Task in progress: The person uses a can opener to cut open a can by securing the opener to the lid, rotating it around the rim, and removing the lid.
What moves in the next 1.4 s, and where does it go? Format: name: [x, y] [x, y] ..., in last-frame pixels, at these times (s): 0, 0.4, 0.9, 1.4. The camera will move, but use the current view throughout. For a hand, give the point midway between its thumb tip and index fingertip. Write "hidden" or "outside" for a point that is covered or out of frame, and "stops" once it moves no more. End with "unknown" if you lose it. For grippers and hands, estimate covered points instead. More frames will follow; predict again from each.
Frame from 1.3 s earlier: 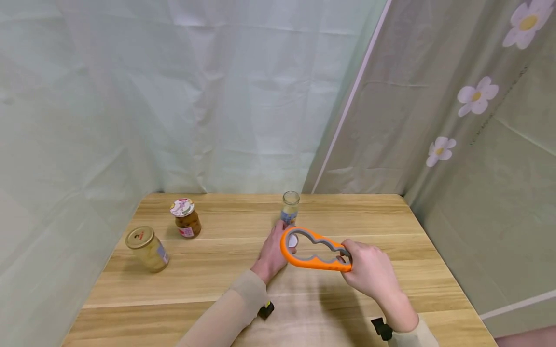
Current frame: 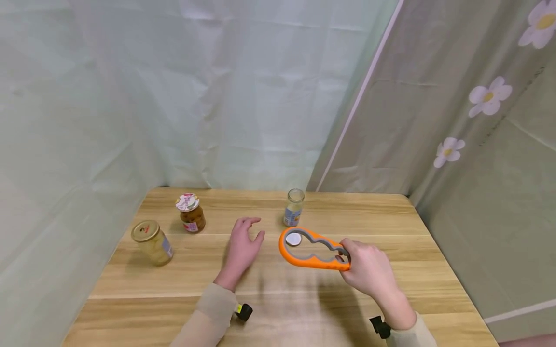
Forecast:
left hand: [252, 227] [225, 217] [194, 215] [189, 222]

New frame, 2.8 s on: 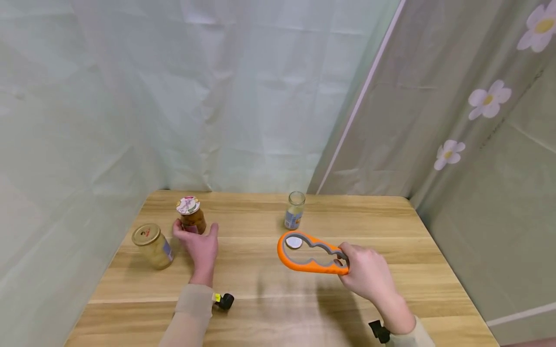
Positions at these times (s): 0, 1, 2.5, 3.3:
glass jar of brown sauce: [193, 221] [191, 217] [201, 218] [222, 214]
white lid with colorful pattern: [188, 205] [187, 205] [197, 206] [218, 199]
left hand: [186, 222] [183, 210] [194, 211] [219, 209]

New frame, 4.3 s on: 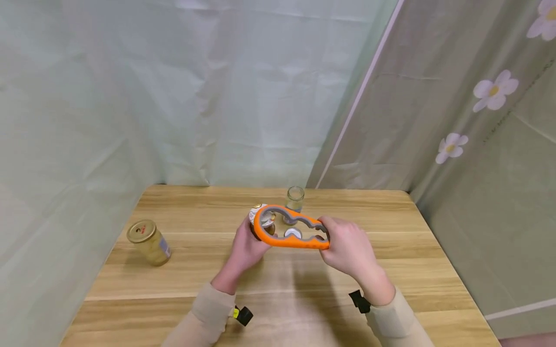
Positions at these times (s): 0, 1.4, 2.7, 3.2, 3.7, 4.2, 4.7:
orange and grey jar opener: [292, 227] [278, 227] [271, 227] [272, 228] [272, 229] [272, 229] [272, 233]
glass jar of brown sauce: [265, 227] [280, 246] [275, 250] [275, 251] [275, 251] [275, 251] [276, 256]
white lid with colorful pattern: [261, 214] [284, 227] [277, 228] [278, 229] [278, 230] [279, 231] [279, 234]
left hand: [264, 225] [282, 241] [277, 245] stops
right hand: [311, 235] [295, 223] [287, 230] [289, 231] [288, 232] [289, 232] [293, 233]

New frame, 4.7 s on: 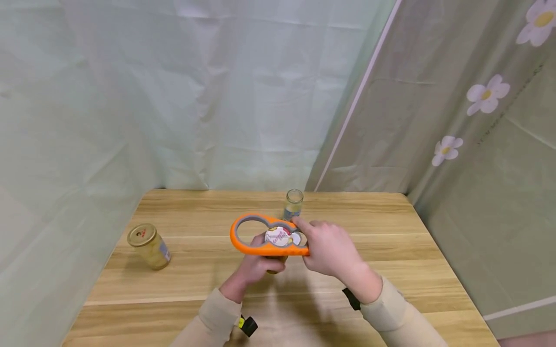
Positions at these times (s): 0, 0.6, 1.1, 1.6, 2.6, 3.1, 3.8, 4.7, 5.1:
orange and grey jar opener: [272, 235] [277, 231] [290, 216] [297, 215] stops
glass jar of brown sauce: [276, 257] [278, 256] [279, 253] [273, 245] [266, 232] [264, 230] [260, 217] [259, 205] [258, 205]
white lid with colorful pattern: [279, 236] [285, 231] [297, 219] [304, 218] stops
left hand: [279, 250] [280, 254] [282, 251] [276, 245] [268, 230] [265, 228] [259, 215] [259, 202] [257, 202]
right hand: [293, 235] [298, 232] [308, 224] [314, 223] [318, 222] [317, 223] [319, 223] [315, 223] [314, 224]

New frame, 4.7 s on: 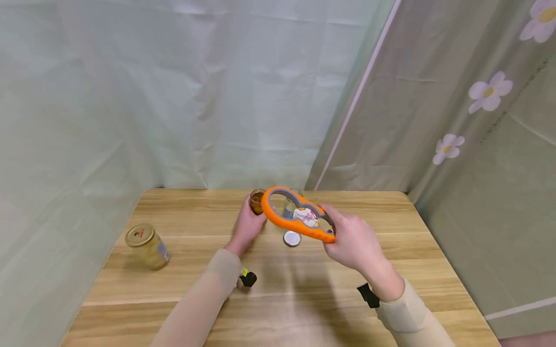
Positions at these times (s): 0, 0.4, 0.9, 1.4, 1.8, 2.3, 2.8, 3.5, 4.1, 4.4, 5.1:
orange and grey jar opener: [299, 214] [299, 216] [298, 217] [298, 217] [298, 218] [296, 218] [297, 219] [295, 223] [289, 227] [287, 232] [281, 241]
white lid with colorful pattern: [306, 217] [305, 218] [305, 220] [305, 220] [304, 220] [303, 220] [305, 221] [301, 225] [295, 229] [294, 233] [289, 241]
left hand: [258, 201] [256, 201] [256, 201] [254, 201] [252, 200] [248, 200] [245, 202] [226, 204] [273, 233] [274, 231] [278, 232]
right hand: [314, 223] [313, 224] [314, 225] [314, 225] [313, 226] [312, 226] [313, 226] [310, 230] [304, 232] [302, 233] [298, 236]

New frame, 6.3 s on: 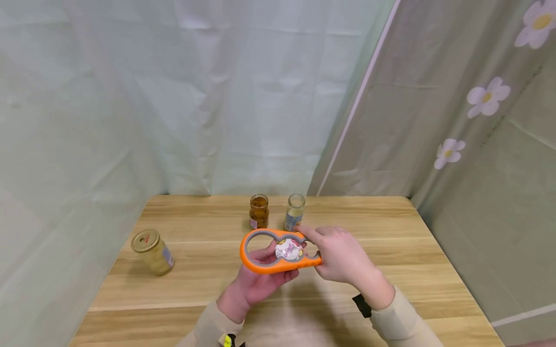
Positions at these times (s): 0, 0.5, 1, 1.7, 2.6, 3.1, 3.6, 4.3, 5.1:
orange and grey jar opener: [282, 251] [281, 251] [281, 251] [286, 254] [291, 245] [293, 242] [291, 248] stops
white lid with colorful pattern: [289, 250] [288, 250] [288, 251] [293, 253] [283, 246] [269, 235] [260, 232] [257, 230] [263, 242]
left hand: [279, 241] [279, 242] [278, 243] [284, 246] [272, 238] [251, 229] [247, 226] [249, 230] [255, 242]
right hand: [298, 243] [299, 244] [296, 245] [302, 242] [306, 237] [309, 235] [308, 239] stops

